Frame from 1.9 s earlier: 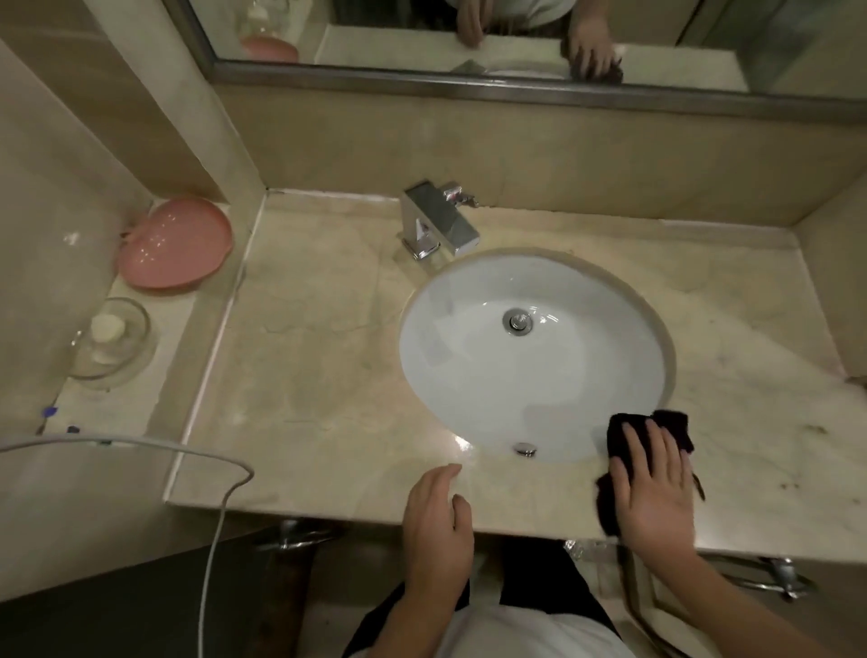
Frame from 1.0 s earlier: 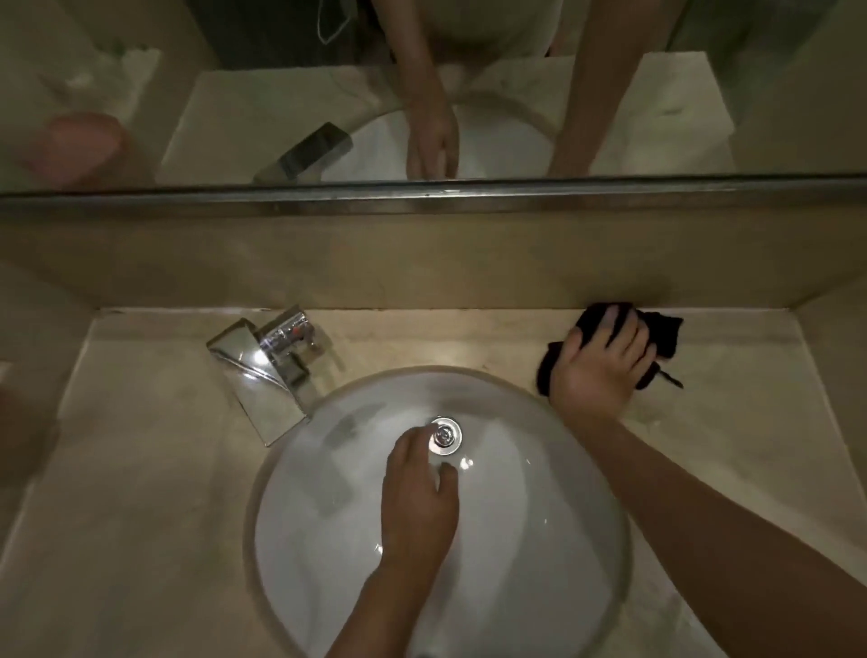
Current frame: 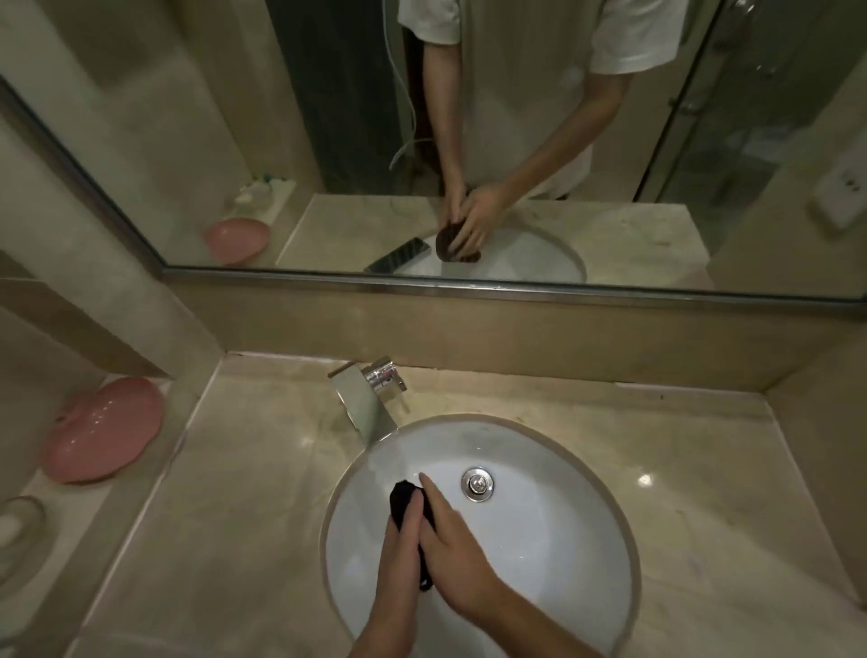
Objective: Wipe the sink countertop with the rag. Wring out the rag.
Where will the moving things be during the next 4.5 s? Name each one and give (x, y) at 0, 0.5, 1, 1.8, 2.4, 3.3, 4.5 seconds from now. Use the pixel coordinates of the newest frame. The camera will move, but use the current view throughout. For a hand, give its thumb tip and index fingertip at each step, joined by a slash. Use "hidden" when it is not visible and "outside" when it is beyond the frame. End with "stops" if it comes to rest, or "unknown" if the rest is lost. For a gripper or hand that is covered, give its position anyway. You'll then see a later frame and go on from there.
dark navy rag: (412, 518) (284, 623) (183, 595) (462, 653) outside (517, 589) (529, 612)
left hand: (419, 493)/(429, 494) (267, 595)/(270, 584) (229, 620)/(221, 578) (473, 639)/(479, 583) (499, 595)/(499, 548) (527, 525)/(542, 555) (507, 524)/(517, 598)
right hand: (412, 516)/(412, 471) (303, 632)/(312, 585) outside outside/(503, 553) (549, 604)/(508, 588) (527, 621)/(533, 564) (495, 546)/(479, 580)

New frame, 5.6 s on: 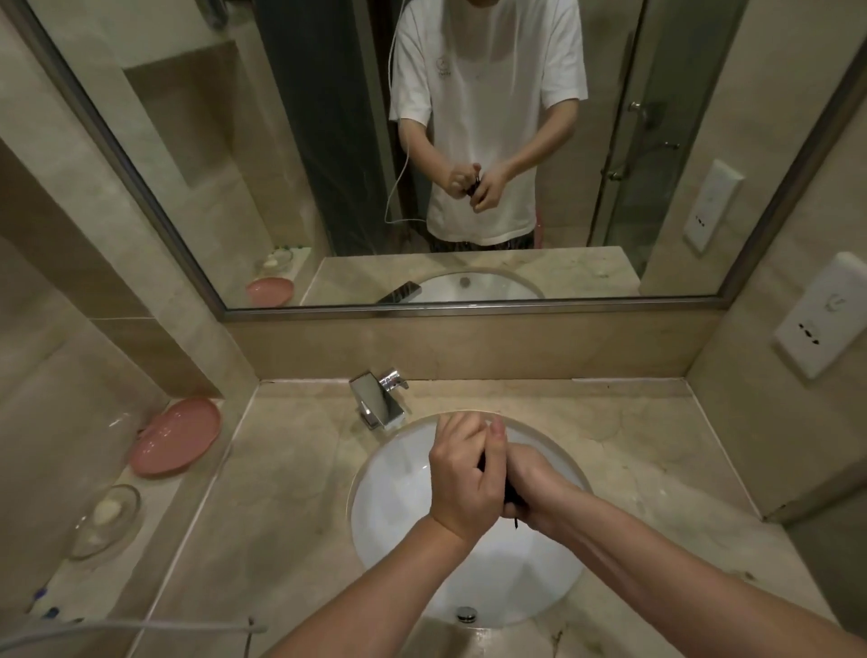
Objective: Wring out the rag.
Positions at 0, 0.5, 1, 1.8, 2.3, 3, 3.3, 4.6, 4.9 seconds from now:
dark navy rag: (505, 482) (481, 447) (485, 471) (510, 439) (492, 414) (484, 450) (490, 483) (482, 449) (488, 454)
left hand: (486, 415)/(488, 456) (495, 416)/(471, 433) (482, 430)/(497, 438) (520, 400)/(499, 430) (453, 409)/(469, 429) (473, 433)/(460, 447) (486, 452)/(478, 471) (477, 410)/(467, 447) (495, 416)/(477, 446)
right hand: (483, 449)/(482, 473) (487, 400)/(480, 424) (460, 486)/(453, 453) (447, 414)/(464, 404) (466, 347)/(485, 388) (477, 434)/(473, 436) (483, 450)/(464, 454) (489, 424)/(476, 437) (479, 437)/(472, 435)

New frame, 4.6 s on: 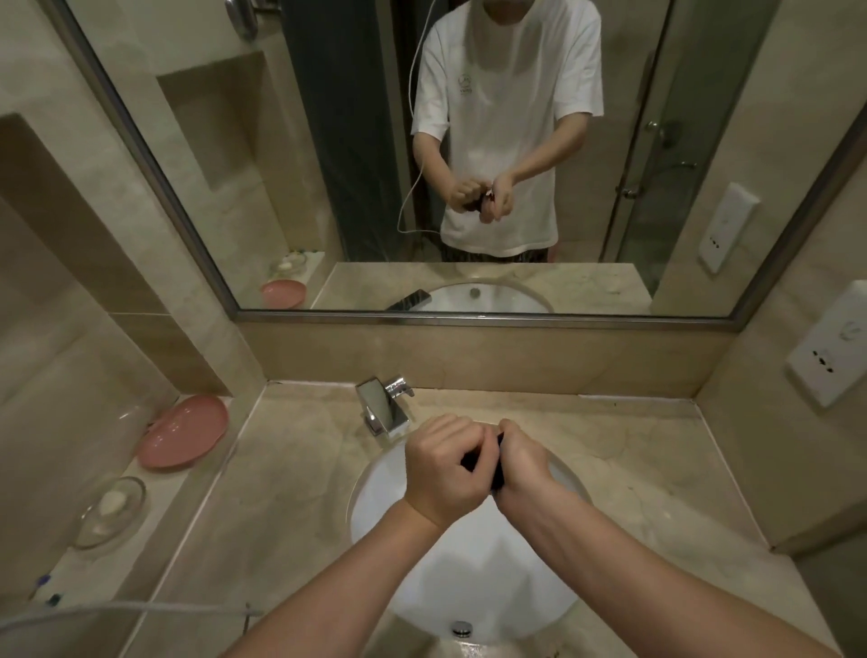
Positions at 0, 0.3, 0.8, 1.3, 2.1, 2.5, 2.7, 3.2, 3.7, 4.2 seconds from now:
dark navy rag: (485, 461) (491, 467) (488, 456) (458, 472) (504, 433) (482, 432) (480, 463) (480, 453) (502, 486) (500, 468)
left hand: (482, 422)/(470, 459) (499, 429)/(480, 458) (485, 418)/(475, 450) (452, 427)/(442, 428) (447, 404)/(465, 409) (455, 371)/(445, 415) (464, 400)/(448, 445) (477, 426)/(467, 425) (477, 440)/(483, 461) (464, 400)/(483, 420)
right hand: (493, 437)/(480, 449) (482, 449)/(475, 447) (470, 434)/(463, 444) (489, 482)/(491, 465) (506, 419)/(503, 402) (473, 406)/(487, 445) (472, 438)/(483, 474) (493, 417)/(477, 450) (513, 444)/(525, 446) (525, 408)/(533, 412)

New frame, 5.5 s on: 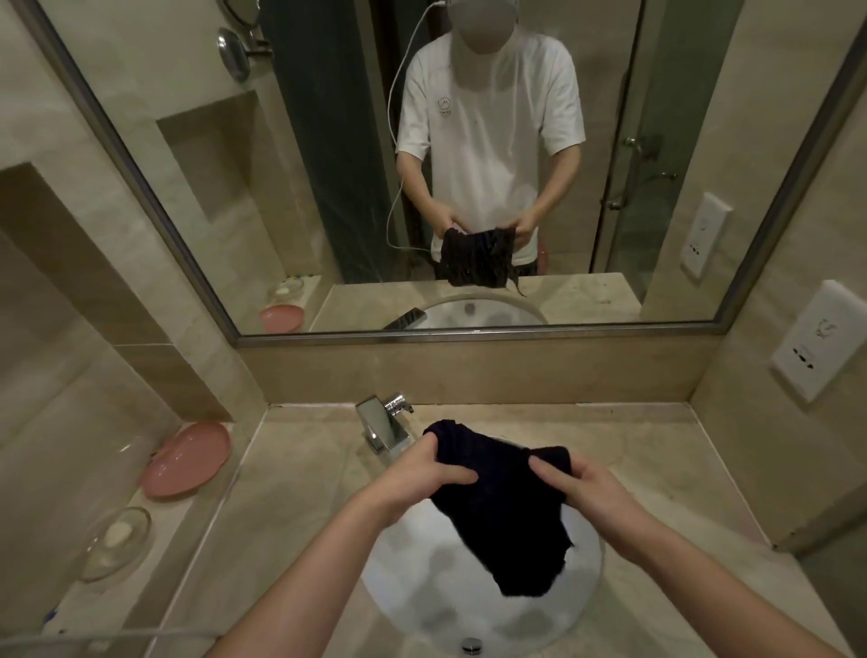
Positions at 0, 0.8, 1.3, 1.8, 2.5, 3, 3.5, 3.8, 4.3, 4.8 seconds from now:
dark navy rag: (505, 505) (490, 510) (488, 490) (519, 510) (482, 513) (461, 510) (400, 528) (362, 531) (392, 540) (325, 547)
left hand: (478, 479)/(473, 452) (408, 503)/(395, 476) (389, 473)/(404, 468) (515, 487)/(519, 475) (451, 448)/(475, 453) (424, 485)/(433, 475) (345, 510)/(353, 479) (309, 518)/(331, 515) (381, 556)/(389, 520) (318, 540)/(315, 512)
right hand: (530, 463)/(517, 466) (570, 463)/(585, 460) (564, 457)/(568, 447) (489, 430)/(483, 401) (506, 479)/(491, 460) (498, 490)/(506, 464) (447, 501)/(438, 486) (415, 514)/(417, 508) (356, 507)/(354, 482) (342, 569)/(332, 515)

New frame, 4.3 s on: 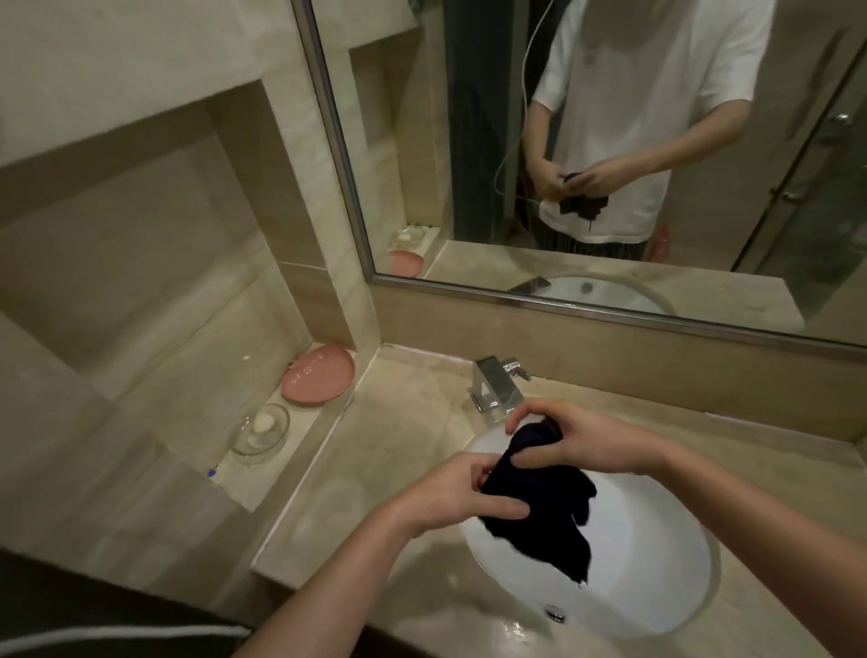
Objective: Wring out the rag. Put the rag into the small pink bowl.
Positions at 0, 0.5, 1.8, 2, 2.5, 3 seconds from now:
dark navy rag: (539, 498) (467, 485) (365, 443) (354, 425) (310, 362) (317, 372)
left hand: (525, 509)/(529, 478) (463, 477)/(454, 450) (345, 416)/(356, 415) (344, 419)/(344, 407) (290, 364)/(291, 363) (306, 380)/(295, 361)
right hand: (511, 458)/(508, 433) (484, 509)/(476, 458) (377, 415)/(381, 409) (367, 412)/(367, 403) (324, 343)/(328, 337) (327, 369)/(319, 343)

